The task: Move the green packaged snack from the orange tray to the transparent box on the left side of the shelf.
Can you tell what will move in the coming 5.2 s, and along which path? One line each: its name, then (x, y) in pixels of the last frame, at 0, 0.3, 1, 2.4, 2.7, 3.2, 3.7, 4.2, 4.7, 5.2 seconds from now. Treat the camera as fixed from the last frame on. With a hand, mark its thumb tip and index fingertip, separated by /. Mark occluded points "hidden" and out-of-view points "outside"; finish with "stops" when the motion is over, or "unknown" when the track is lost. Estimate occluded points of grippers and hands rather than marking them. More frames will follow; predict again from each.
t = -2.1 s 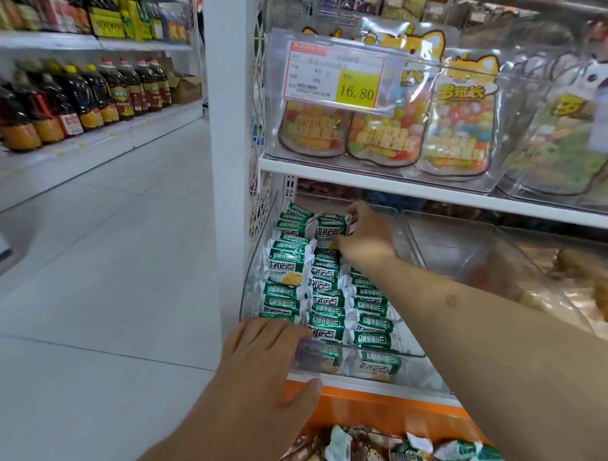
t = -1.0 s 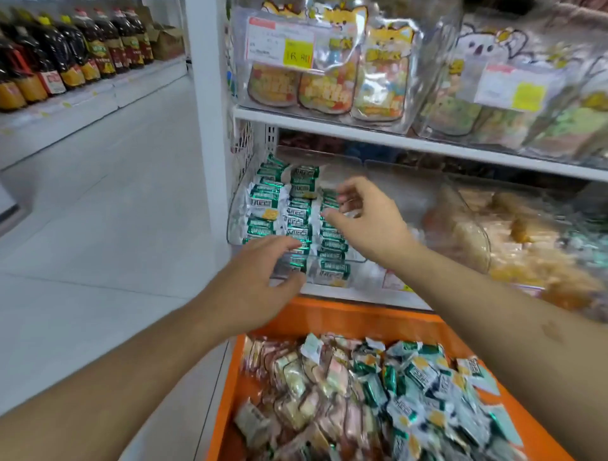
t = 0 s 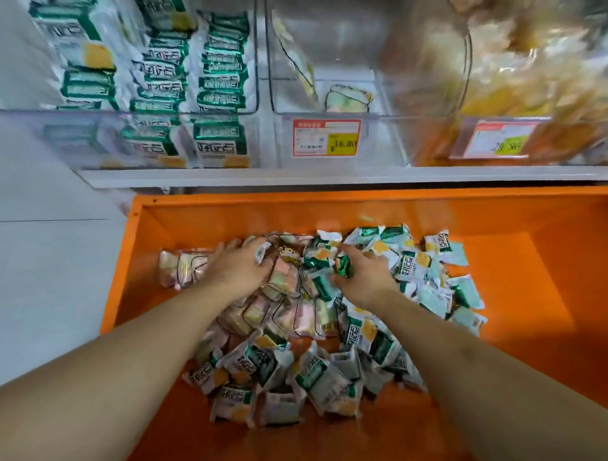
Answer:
green and white snack packets: (261, 251) (260, 252) (221, 240) (199, 148) (229, 173) (232, 177) (274, 234) (263, 272) (258, 271) (196, 209)
left hand: (273, 255)/(264, 233) (262, 269)/(260, 245) (208, 285)/(226, 199) (197, 201)/(173, 116) (230, 222)/(225, 157) (243, 223)/(244, 167) (287, 260)/(277, 228) (275, 283)/(248, 253) (268, 282)/(250, 261) (215, 245)/(191, 164)
right hand: (330, 273)/(339, 245) (337, 275)/(342, 253) (300, 271)/(297, 221) (353, 176)/(338, 130) (341, 147)/(339, 119) (319, 162)/(335, 203) (334, 176)/(335, 222) (322, 263)/(329, 242) (320, 260)/(320, 253) (339, 226)/(342, 118)

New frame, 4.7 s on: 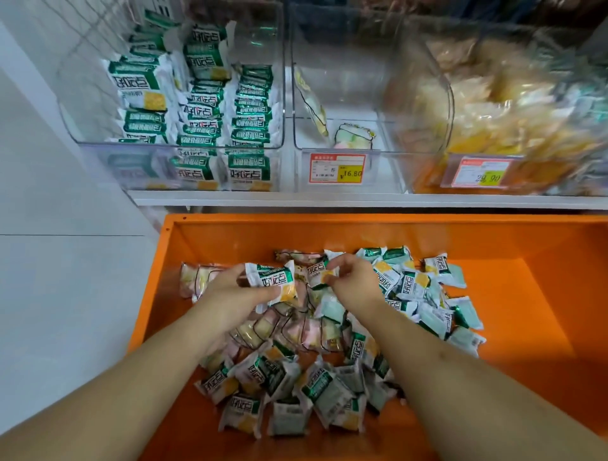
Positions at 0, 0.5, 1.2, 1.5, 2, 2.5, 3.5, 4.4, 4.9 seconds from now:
green and white snack packets: (273, 283) (247, 218) (278, 205) (270, 197) (191, 78) (210, 79) (208, 76) (211, 88) (203, 81)
left hand: (282, 292)/(266, 274) (258, 247)/(238, 188) (278, 237)/(259, 179) (251, 227)/(246, 151) (165, 82)/(154, 26) (165, 108)/(155, 62) (176, 111)/(168, 45) (183, 109)/(170, 42) (182, 99)/(169, 31)
right hand: (328, 277)/(328, 270) (351, 234)/(354, 159) (292, 236)/(304, 178) (261, 223)/(283, 119) (153, 99)/(168, 34) (203, 92)/(210, 33) (184, 81)/(207, 19) (202, 46)/(216, 25) (196, 28)/outside

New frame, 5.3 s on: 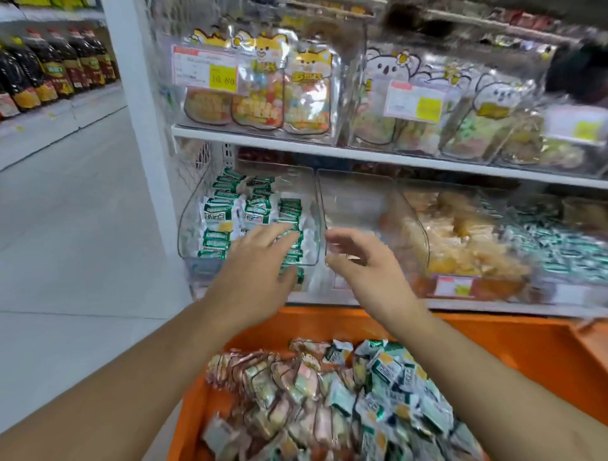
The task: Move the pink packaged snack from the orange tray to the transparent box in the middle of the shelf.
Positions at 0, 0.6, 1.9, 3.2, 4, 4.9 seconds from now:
green and white snack packets: hidden (357, 392) (344, 360) (359, 391) (332, 330) (329, 298)
left hand: (297, 260)/(300, 225) (351, 399)/(358, 366) (348, 308)/(322, 326) (365, 392)/(356, 387) (350, 336)/(321, 306) (343, 285)/(318, 275)
right hand: (327, 257)/(324, 239) (397, 394)/(400, 362) (400, 351)/(400, 320) (411, 376)/(418, 353) (423, 333)/(423, 311) (340, 300)/(346, 288)

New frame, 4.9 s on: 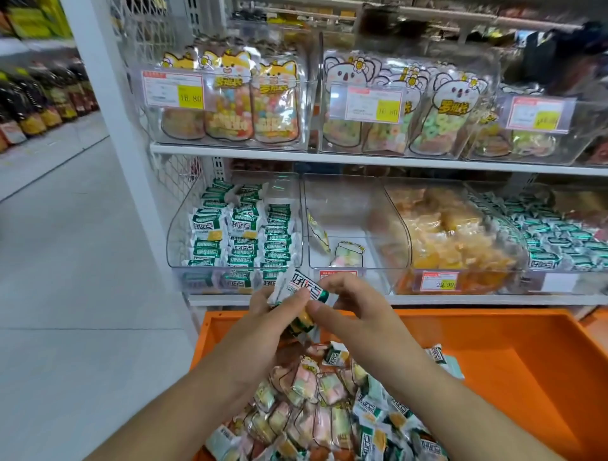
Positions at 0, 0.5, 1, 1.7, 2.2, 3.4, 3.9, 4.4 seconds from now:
green and white snack packets: (302, 298) (305, 304) (287, 290) (285, 293) (286, 290) (270, 194) (281, 191) (280, 199)
left hand: (311, 285)/(295, 277) (297, 278)/(294, 278) (280, 282)/(294, 285) (277, 288)/(297, 293) (288, 289)/(284, 299) (287, 205)/(264, 178) (293, 206)/(282, 173) (292, 211)/(284, 178)
right hand: (311, 299)/(318, 288) (308, 311)/(313, 285) (288, 333)/(313, 246) (294, 338)/(300, 261) (301, 304)/(306, 257) unknown

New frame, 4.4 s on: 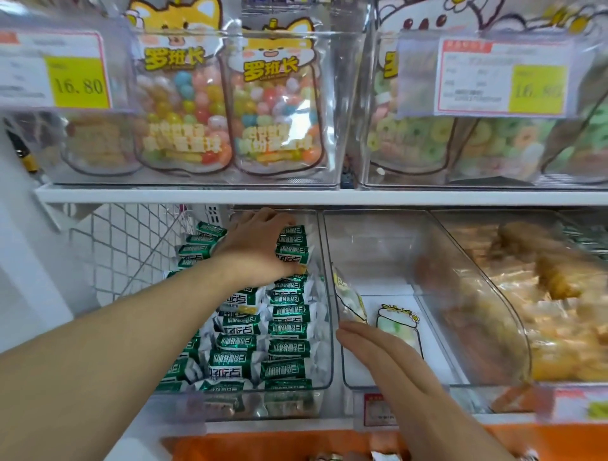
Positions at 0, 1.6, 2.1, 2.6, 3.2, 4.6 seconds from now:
left hand: (309, 267)/(296, 218) (299, 259)/(292, 232) outside outside outside outside

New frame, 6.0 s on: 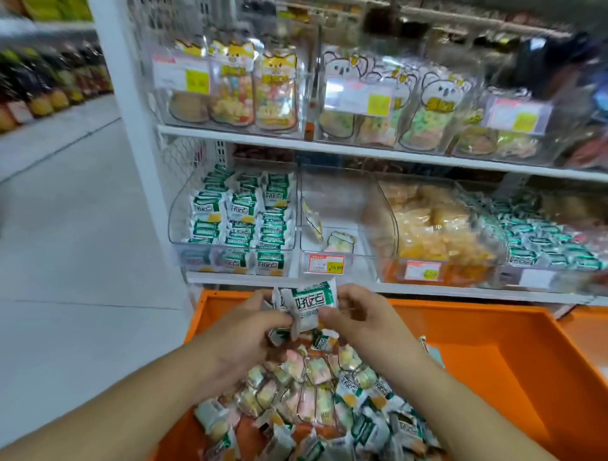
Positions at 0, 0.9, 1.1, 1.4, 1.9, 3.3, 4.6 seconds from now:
green and white snack packets: (302, 307) (287, 296) (285, 299) (286, 303) (292, 291) (277, 197) (281, 206)
left hand: (297, 326)/(294, 306) (296, 297)/(290, 296) (293, 295)/(290, 293) (289, 293)/(288, 300) (294, 303)/(288, 278) (279, 212)/(283, 178) (289, 212)/(283, 178)
right hand: (320, 306)/(330, 313) (289, 331)/(281, 258) (295, 325)/(284, 266) (302, 325)/(286, 272) (299, 311)/(295, 280) (294, 256)/(304, 207) (293, 257)/(300, 209)

